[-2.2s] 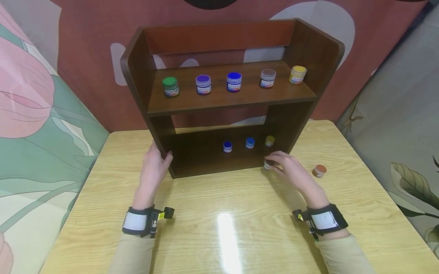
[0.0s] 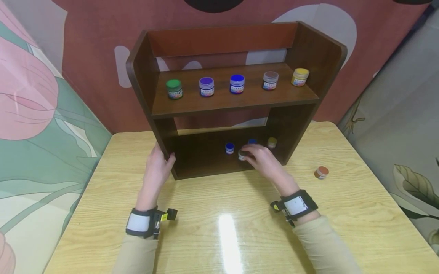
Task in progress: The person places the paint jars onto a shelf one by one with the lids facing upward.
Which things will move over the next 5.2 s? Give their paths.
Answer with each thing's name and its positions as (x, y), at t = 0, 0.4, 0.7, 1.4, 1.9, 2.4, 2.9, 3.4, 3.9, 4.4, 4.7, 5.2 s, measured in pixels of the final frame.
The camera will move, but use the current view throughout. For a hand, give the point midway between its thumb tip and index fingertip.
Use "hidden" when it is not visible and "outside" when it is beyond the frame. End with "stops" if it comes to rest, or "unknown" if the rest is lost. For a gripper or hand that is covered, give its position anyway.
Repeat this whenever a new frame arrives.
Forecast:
small paint jar with dark brown lid: (243, 155) (238, 154) (233, 154) (225, 152) (219, 150) (213, 150) (209, 151) stops
right hand: (245, 154) (240, 154) (235, 153) (227, 151) (221, 150) (214, 150) (211, 150) (209, 152) stops

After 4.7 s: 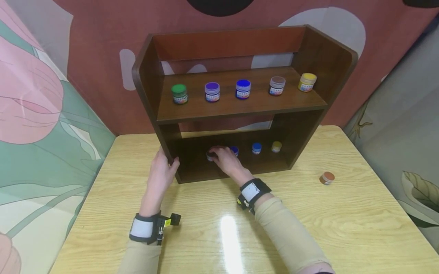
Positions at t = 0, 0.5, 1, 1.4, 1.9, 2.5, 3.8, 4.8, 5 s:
small paint jar with orange-red lid: (327, 178) (327, 178) (327, 178) (327, 178) (327, 178) (327, 178) (327, 176) (299, 167) (295, 167)
right hand: (212, 155) (211, 155) (216, 150) (229, 154) (258, 165) (290, 173) (324, 177) (299, 167) (296, 167)

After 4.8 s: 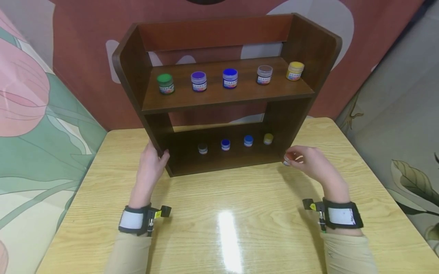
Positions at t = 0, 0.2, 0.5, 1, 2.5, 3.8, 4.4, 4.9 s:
small paint jar with orange-red lid: (289, 158) (285, 158) (279, 157) (269, 159) (242, 149) (218, 146) (212, 146) (203, 147)
right hand: (289, 159) (286, 159) (279, 158) (270, 159) (243, 148) (218, 146) (211, 148) (203, 149)

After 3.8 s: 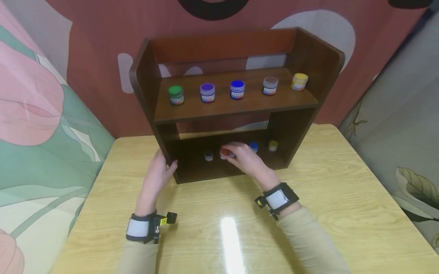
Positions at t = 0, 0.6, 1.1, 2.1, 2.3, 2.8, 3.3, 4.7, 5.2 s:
small paint jar with orange-red lid: (225, 153) (219, 153) (211, 154) (203, 149) (200, 150) (194, 153) (188, 157) (184, 160) (184, 160)
right hand: (225, 153) (218, 155) (210, 156) (202, 150) (199, 151) (193, 154) (187, 159) (183, 161) (184, 161)

